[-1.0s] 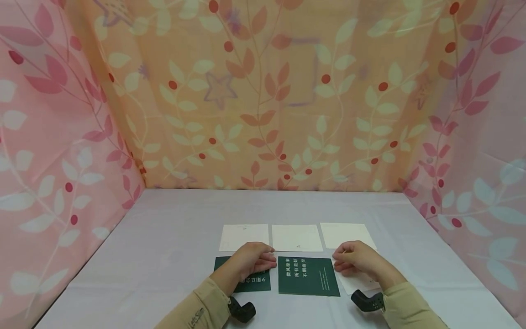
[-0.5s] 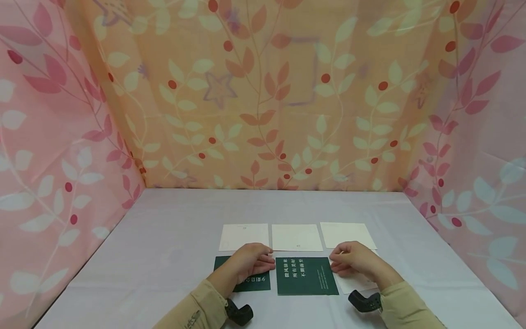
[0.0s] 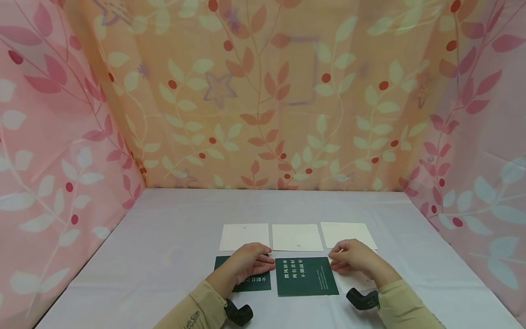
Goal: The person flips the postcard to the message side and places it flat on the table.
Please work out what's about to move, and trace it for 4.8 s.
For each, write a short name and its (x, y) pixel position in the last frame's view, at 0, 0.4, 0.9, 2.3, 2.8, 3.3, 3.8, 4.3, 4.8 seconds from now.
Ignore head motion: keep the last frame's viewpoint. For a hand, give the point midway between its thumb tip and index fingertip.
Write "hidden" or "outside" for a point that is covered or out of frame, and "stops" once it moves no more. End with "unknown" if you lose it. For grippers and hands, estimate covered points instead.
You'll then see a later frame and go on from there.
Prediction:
green postcard with three short text columns and white back: (306, 276) (306, 276) (306, 276) (305, 274) (305, 274) (305, 273) (301, 263) (301, 258) (300, 249)
left hand: (269, 252) (269, 252) (269, 251) (271, 253) (279, 260) (279, 260) (275, 252) stops
right hand: (329, 260) (332, 258) (332, 257) (329, 260) (328, 260) (328, 258) (325, 258) (325, 255) (325, 247)

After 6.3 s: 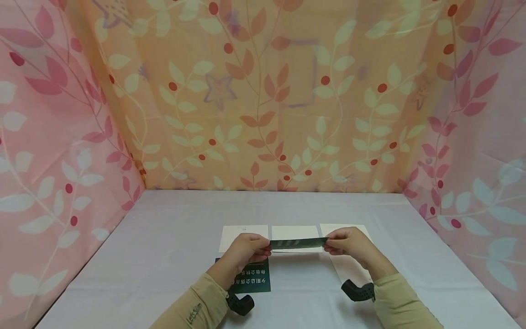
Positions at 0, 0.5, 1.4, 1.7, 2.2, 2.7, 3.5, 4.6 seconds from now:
green postcard with three short text columns and white back: (298, 243) (297, 249) (298, 247) (297, 246) (298, 248) (301, 251) (303, 259) (304, 268)
left hand: (270, 245) (271, 247) (270, 247) (269, 243) (269, 245) (271, 250) (273, 257) (274, 262)
right hand: (325, 244) (324, 247) (325, 249) (324, 247) (323, 248) (327, 252) (329, 260) (331, 268)

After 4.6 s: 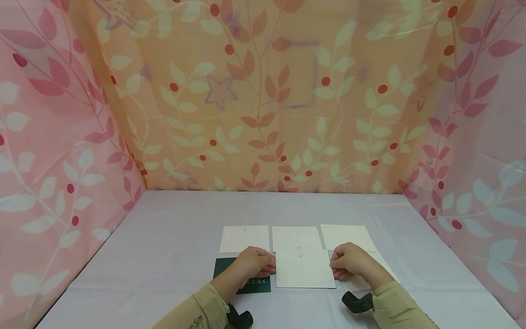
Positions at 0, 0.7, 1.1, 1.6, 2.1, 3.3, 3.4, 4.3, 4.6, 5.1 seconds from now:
left hand: (275, 263) (274, 264) (273, 261) (262, 254) (245, 251) (210, 253) (209, 254) (209, 254) (210, 253) (215, 259)
right hand: (331, 269) (331, 270) (330, 264) (315, 253) (293, 250) (266, 264) stops

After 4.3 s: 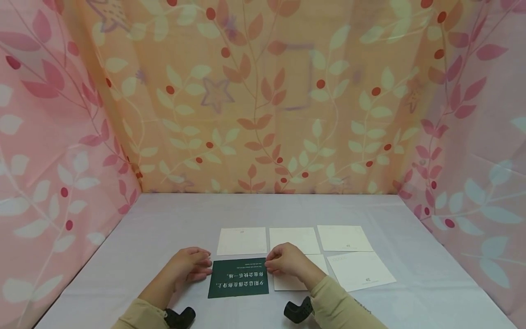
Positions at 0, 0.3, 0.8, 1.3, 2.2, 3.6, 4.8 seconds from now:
green postcard with two long text lines and white back: (239, 277) (239, 276) (239, 274) (239, 273) (239, 262) (244, 252) (243, 251)
right hand: (264, 267) (264, 267) (265, 267) (265, 267) (264, 262) (270, 251) (270, 253)

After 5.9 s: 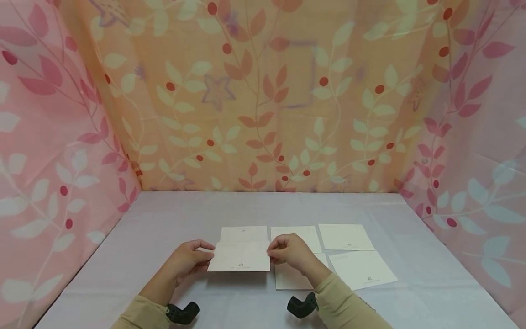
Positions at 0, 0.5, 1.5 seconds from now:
green postcard with two long text lines and white back: (240, 256) (241, 258) (241, 273)
left hand: (213, 254) (214, 258) (211, 269)
right hand: (266, 255) (269, 256) (269, 270)

